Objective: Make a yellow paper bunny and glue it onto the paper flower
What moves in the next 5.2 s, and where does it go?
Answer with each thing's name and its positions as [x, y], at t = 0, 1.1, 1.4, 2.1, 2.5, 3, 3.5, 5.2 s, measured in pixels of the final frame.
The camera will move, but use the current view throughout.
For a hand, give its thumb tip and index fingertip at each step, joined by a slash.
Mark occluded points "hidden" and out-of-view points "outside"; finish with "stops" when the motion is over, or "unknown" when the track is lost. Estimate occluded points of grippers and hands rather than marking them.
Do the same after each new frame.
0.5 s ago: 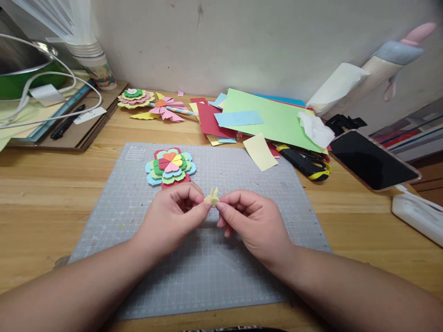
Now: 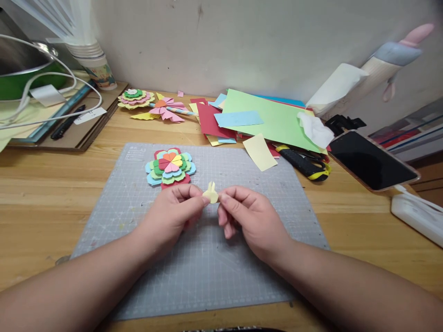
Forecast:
yellow paper bunny: [211, 195] [209, 194] [210, 195] [215, 196] [216, 198] [213, 197] [216, 193] [213, 206]
black marker pen: [69, 122] [69, 122] [69, 122] [69, 122] [69, 122] [69, 122] [69, 122] [49, 101]
left hand: [211, 197]/[196, 211] [211, 198]/[195, 210] [212, 199]/[197, 208] [212, 192]/[203, 208] [215, 197]/[207, 206] [215, 198]/[206, 209] [208, 188]/[204, 188] [48, 136]/[13, 147]
right hand: [219, 195]/[219, 208] [218, 196]/[219, 202] [215, 200]/[217, 206] [219, 198]/[224, 209] [217, 202]/[224, 212] [211, 205]/[217, 213] [214, 198]/[224, 208] [220, 189]/[223, 201]

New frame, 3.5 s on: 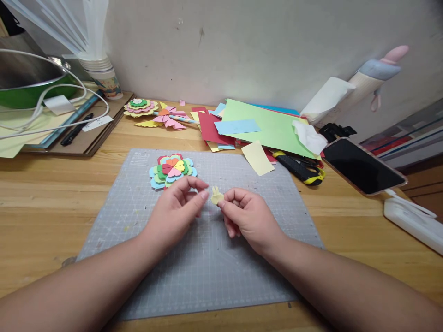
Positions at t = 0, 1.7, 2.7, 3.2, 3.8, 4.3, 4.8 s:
yellow paper bunny: [217, 196] [214, 209] stops
black marker pen: [78, 129] [85, 122] [257, 194] [255, 187] [252, 196] stops
black pen cap: [69, 139] hidden [192, 197] [189, 195] stops
left hand: [210, 191]/[205, 191] [71, 143]/[43, 154] [189, 216]/[193, 210] unknown
right hand: [215, 201]/[224, 210] [221, 192]/[223, 203] [234, 193]/[224, 188] [237, 193]/[224, 183] [233, 206]/[230, 204] [233, 204]/[229, 203] [231, 202]/[229, 202]

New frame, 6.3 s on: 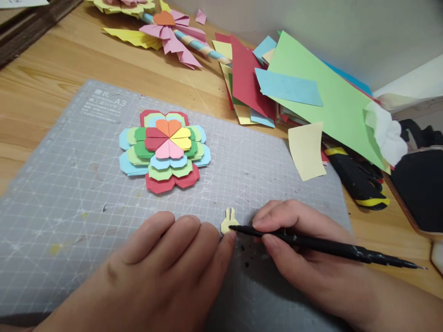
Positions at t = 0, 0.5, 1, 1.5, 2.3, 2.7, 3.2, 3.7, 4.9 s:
black marker pen: [325, 247] [326, 251] [331, 259] [332, 228] [330, 250] [329, 250] [329, 249] [333, 259] [316, 261]
right hand: [261, 235]/[260, 239] [259, 234]/[258, 239] [257, 239]/[257, 242] [275, 225]/[277, 232] [265, 235]/[267, 241] [265, 236]/[266, 241] [263, 235]/[264, 242] [261, 237]/[263, 246] [263, 245]/[244, 233]

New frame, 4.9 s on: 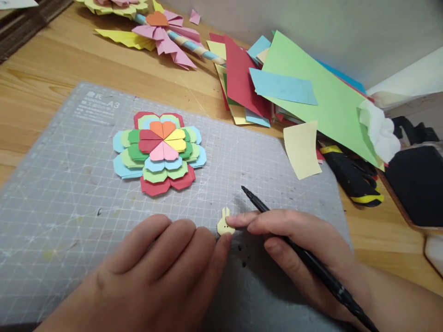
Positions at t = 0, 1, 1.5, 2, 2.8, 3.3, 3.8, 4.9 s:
black marker pen: [310, 260] [321, 253] [320, 251] [323, 246] [323, 251] [322, 250] [322, 249] [325, 240]
right hand: [259, 245]/[240, 234] [254, 239]/[255, 243] [250, 238]/[253, 242] [249, 238]/[252, 243] [251, 238]/[254, 243] [250, 238]/[254, 245] [249, 239]/[254, 243] [257, 237]/[260, 239]

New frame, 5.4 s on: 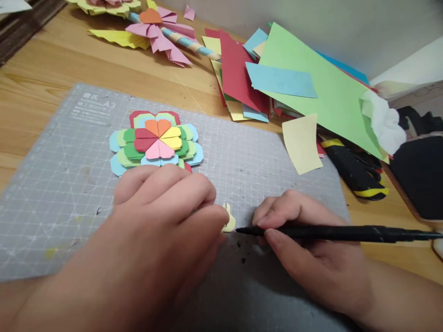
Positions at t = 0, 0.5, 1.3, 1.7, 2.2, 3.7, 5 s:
black marker pen: [338, 232] [335, 239] [327, 245] [325, 246] [326, 246] hidden hidden
left hand: [211, 224]/[220, 231] [221, 224]/[226, 231] [215, 222]/[221, 230] [214, 222]/[219, 230] [214, 223]/[219, 230] [183, 254]/[180, 268] unknown
right hand: [263, 231]/[271, 240] [254, 234]/[260, 241] [249, 234]/[253, 243] stops

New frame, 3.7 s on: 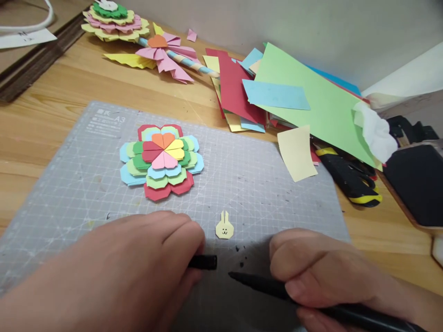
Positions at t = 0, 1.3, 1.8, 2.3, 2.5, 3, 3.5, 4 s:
yellow paper bunny: [224, 228] [224, 228] [224, 228] [224, 228] [224, 228] [214, 236] [226, 255] [225, 265]
black marker pen: [329, 305] hidden hidden outside outside outside stops
black pen cap: [201, 262] hidden hidden hidden hidden outside stops

